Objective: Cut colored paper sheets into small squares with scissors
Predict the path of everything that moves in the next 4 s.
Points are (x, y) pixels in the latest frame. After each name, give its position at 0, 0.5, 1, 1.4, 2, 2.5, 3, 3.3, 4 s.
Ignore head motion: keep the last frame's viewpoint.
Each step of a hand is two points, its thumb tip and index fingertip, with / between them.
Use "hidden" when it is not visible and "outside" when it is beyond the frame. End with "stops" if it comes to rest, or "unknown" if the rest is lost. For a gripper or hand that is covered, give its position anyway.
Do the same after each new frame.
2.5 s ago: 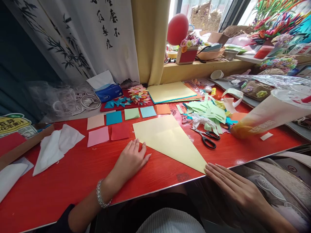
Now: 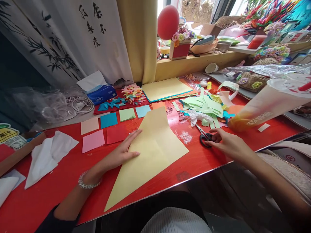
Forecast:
folded pale yellow paper sheet: (148, 152) (147, 145) (142, 124) (143, 124) (144, 125) (144, 125) (146, 133) stops
black-handled scissors: (205, 135) (208, 153) (185, 165) (182, 161) (180, 163) (179, 163) (179, 163) stops
left hand: (140, 151)/(141, 130) (138, 150)/(141, 131) (129, 141)/(126, 122) (131, 142)/(128, 123) (131, 143)/(130, 124) (131, 143)/(129, 124) (133, 147)/(133, 127) (132, 146)/(132, 127) (134, 148)/(135, 128)
right hand: (205, 141)/(210, 133) (208, 159)/(195, 145) (185, 177)/(169, 162) (180, 169)/(166, 159) (175, 170)/(166, 162) (172, 169)/(170, 167) (170, 168)/(168, 167) (169, 168)/(169, 168) (168, 168)/(169, 169)

